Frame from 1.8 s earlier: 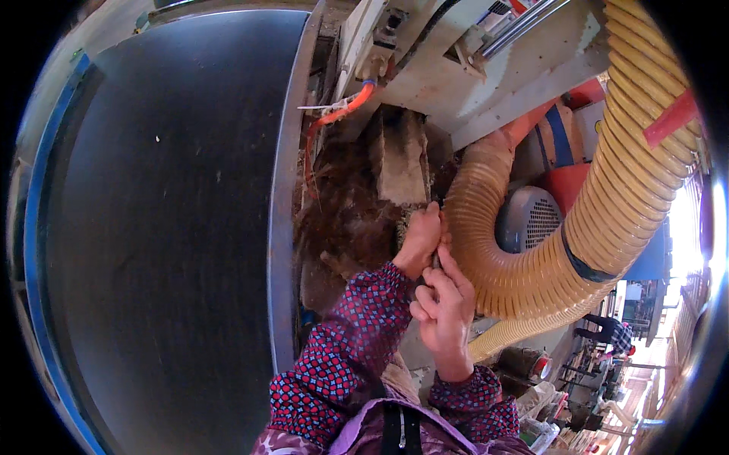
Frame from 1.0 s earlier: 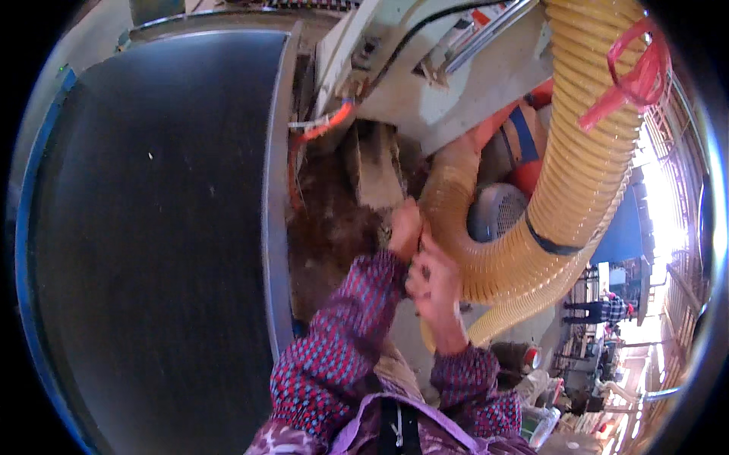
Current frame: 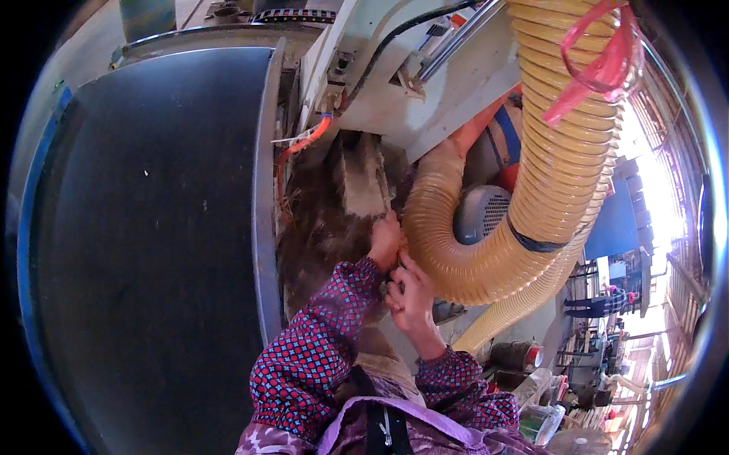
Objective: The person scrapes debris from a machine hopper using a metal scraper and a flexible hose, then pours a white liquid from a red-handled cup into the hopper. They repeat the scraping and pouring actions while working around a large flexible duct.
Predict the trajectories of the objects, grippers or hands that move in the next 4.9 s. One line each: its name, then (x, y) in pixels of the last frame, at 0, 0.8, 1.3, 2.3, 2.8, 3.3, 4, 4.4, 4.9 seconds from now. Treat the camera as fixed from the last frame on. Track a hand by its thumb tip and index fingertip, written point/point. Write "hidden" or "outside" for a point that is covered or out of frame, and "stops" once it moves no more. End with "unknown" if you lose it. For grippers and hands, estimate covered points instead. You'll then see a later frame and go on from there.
long metal scraper: (387, 205) (372, 193) (365, 183) (360, 185) (381, 177) (396, 168) (387, 176) (379, 172) (380, 165)
left hand: (390, 213)/(393, 228) (373, 203)/(375, 217) (365, 190)/(364, 206) (364, 204)/(360, 210) (382, 176)/(408, 187) (399, 219)/(404, 222) (410, 172)/(419, 182) (408, 173)/(406, 175) (408, 158)/(404, 163)
right hand: (395, 269)/(396, 250) (384, 255)/(382, 243) (377, 239)/(375, 229) (365, 243)/(360, 237) (412, 220)/(409, 197) (438, 180)/(442, 179) (432, 208)/(430, 191) (431, 224)/(422, 195) (432, 187)/(422, 173)

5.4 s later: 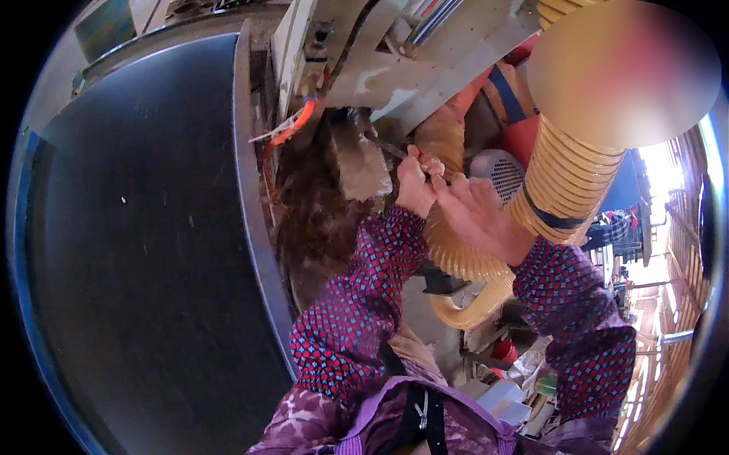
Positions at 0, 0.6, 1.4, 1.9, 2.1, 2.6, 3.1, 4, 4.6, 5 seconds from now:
long metal scraper: (399, 152) (399, 165) (412, 159) (416, 156) (407, 155) (409, 145) (397, 147) (385, 174) (378, 167) (385, 153)
left hand: (419, 150)/(420, 159) (410, 161)/(421, 177) (439, 220)/(434, 211) (433, 223)/(433, 212) (434, 224)/(431, 210) (440, 227)/(432, 205) (435, 214)/(425, 193) (387, 195)/(398, 196) (384, 186)/(388, 195) (397, 163)/(400, 170)
right hand: (456, 210)/(440, 180) (445, 221)/(438, 198) (449, 186)/(455, 185) (454, 177)/(460, 176) (451, 176)/(458, 173) (459, 156)/(464, 153) (454, 161)/(456, 156) (397, 237)/(392, 208) (406, 234)/(407, 201) (413, 191)/(412, 177)

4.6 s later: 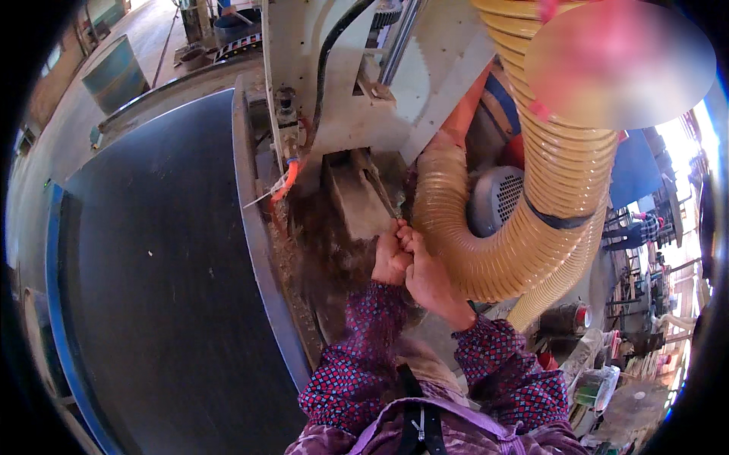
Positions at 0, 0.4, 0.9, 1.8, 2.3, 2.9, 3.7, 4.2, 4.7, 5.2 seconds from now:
long metal scraper: (386, 200) (390, 187) (402, 183) (404, 178) (395, 172) (406, 165) (390, 175) (457, 245) (602, 308) (599, 348)
left hand: (396, 217)/(400, 225) (404, 193)/(408, 200) (420, 182)/(429, 184) (443, 249)/(435, 246) (450, 248)/(440, 236) (451, 244)/(441, 235) (427, 262)/(416, 250) (407, 314)/(409, 303) (484, 351)/(488, 344) (546, 344)/(550, 334)
right hand: (417, 264)/(416, 230) (418, 221)/(418, 207) (447, 195)/(442, 190) (469, 178)/(458, 172) (441, 166)/(438, 158) (459, 160)/(447, 148) (420, 179)/(421, 182) (452, 287)/(452, 281) (586, 349)/(573, 348) (580, 368)/(577, 363)

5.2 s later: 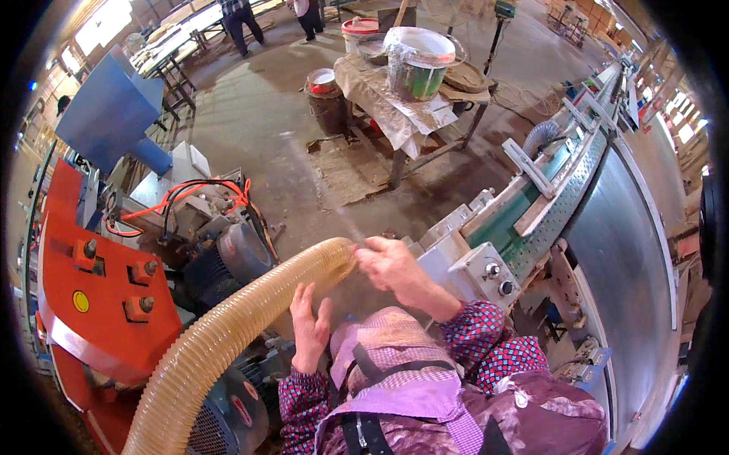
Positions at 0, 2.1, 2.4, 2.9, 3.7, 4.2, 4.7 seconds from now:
long metal scraper: (325, 191) (289, 124) (277, 135) (311, 102) (385, 88) (382, 92) hidden
left hand: (327, 302)/(313, 286) (283, 191)/(278, 191) (268, 231)/(268, 228) (260, 174)/(247, 183) (327, 96)/(323, 97) (315, 95)/(313, 102) (326, 99)/(331, 102)
right hand: (362, 253)/(354, 250) (327, 133)/(332, 133) (310, 138)/(314, 139) (336, 114)/(341, 121) (372, 103)/(372, 108) (365, 97)/(374, 99) (318, 99)/(318, 101)

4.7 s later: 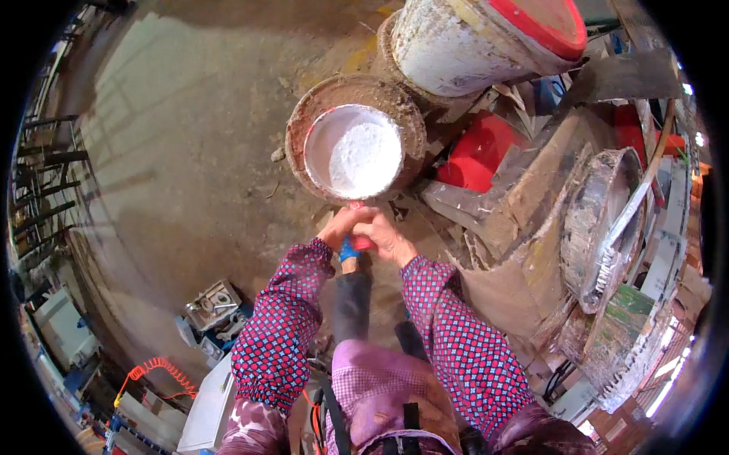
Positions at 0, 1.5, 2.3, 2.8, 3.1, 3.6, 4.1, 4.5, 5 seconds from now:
red-handled ladle cup: (353, 152) outside outside outside outside outside outside outside outside
left hand: (370, 221)/(379, 212) outside outside outside outside outside outside stops
right hand: (353, 228)/(347, 221) outside outside outside outside (430, 452)/outside outside outside outside

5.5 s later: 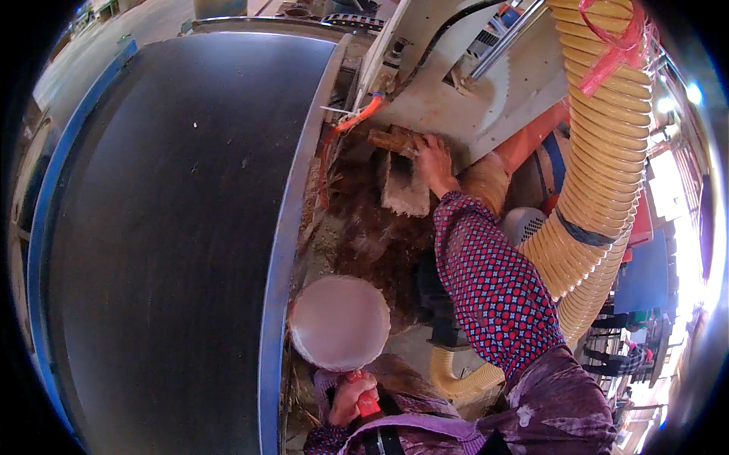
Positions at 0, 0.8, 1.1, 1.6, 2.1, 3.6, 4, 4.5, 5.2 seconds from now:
red-handled ladle cup: (339, 323) (351, 320) (343, 322) (346, 315) (353, 318) (359, 318) (360, 310) (358, 310) (340, 296)
left hand: (371, 383)/(362, 377) (372, 380)/(361, 375) (371, 383)/(361, 379) (373, 382)/(364, 375) (375, 381)/(365, 377) (377, 381)/(370, 378) (381, 377)/(373, 375) (380, 379)/(374, 374) (364, 365)/(362, 364)
right hand: (424, 156)/(418, 135) (426, 153)/(423, 140) (421, 152)/(418, 139) (414, 158)/(413, 146) (415, 159)/(416, 146) (421, 158)/(426, 144) (429, 153)/(427, 151) (418, 152)/(421, 141) (393, 183)/(404, 171)

